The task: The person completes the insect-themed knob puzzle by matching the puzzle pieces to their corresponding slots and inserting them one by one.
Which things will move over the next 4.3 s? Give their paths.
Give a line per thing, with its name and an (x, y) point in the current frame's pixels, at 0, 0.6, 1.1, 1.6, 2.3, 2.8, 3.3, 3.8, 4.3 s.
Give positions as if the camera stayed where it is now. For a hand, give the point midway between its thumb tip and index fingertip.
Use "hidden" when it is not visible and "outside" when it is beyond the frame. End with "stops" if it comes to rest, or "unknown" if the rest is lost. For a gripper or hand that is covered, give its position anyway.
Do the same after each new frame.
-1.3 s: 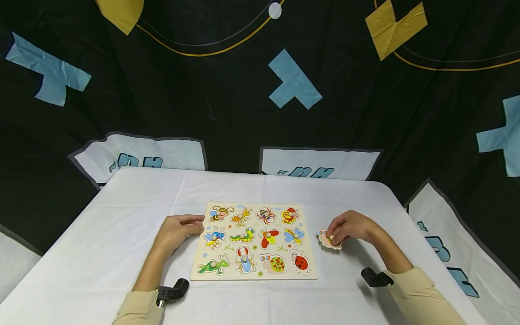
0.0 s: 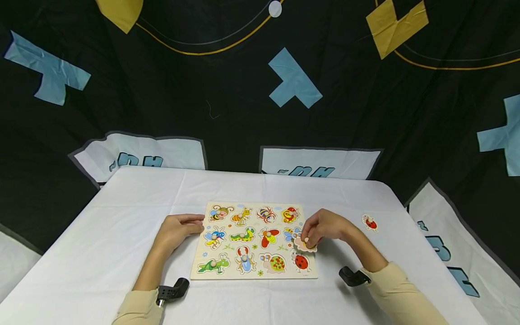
snail puzzle piece: (305, 243) (290, 249) (282, 255) (277, 260) (273, 264) stops
right hand: (299, 241) (285, 247) (278, 254) (273, 258) (270, 263) stops

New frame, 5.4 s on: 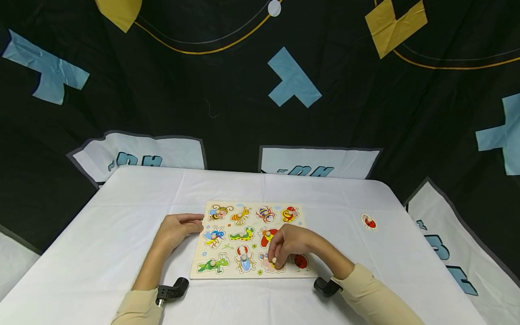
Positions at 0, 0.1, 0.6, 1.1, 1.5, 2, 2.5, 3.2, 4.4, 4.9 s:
right hand: (268, 262) (268, 262) (270, 257) (279, 243) (289, 232) (309, 217) (329, 206) (348, 204) (360, 216) (360, 219)

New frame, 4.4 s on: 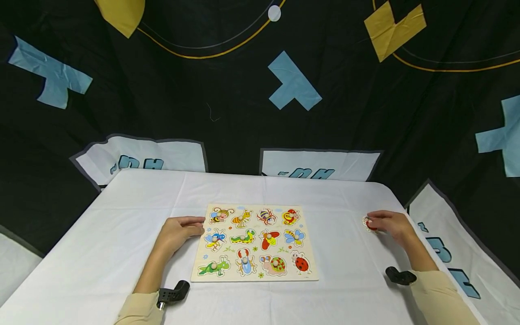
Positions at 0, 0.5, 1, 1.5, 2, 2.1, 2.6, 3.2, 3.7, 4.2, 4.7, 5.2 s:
red ladybug puzzle piece: (370, 224) (370, 224) (370, 223) (370, 224) (369, 223) (370, 223) (369, 224) (369, 223) (370, 223) (370, 224) (360, 225) (344, 227)
right hand: (361, 218) (361, 221) (361, 222) (361, 222) (361, 221) (361, 221) (361, 221) (361, 222) (362, 222) (363, 222) (353, 221) (335, 224)

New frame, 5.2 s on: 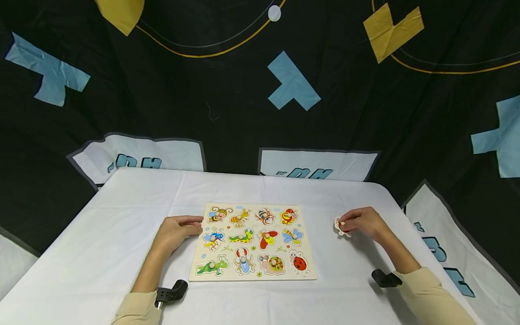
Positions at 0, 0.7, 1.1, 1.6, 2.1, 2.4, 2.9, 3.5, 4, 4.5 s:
red ladybug puzzle piece: (342, 227) (326, 234) (325, 238) (318, 242) (314, 248) (309, 251) (300, 259) stops
right hand: (333, 223) (317, 232) (315, 235) (309, 240) (305, 245) (301, 249) (293, 255) (291, 258) stops

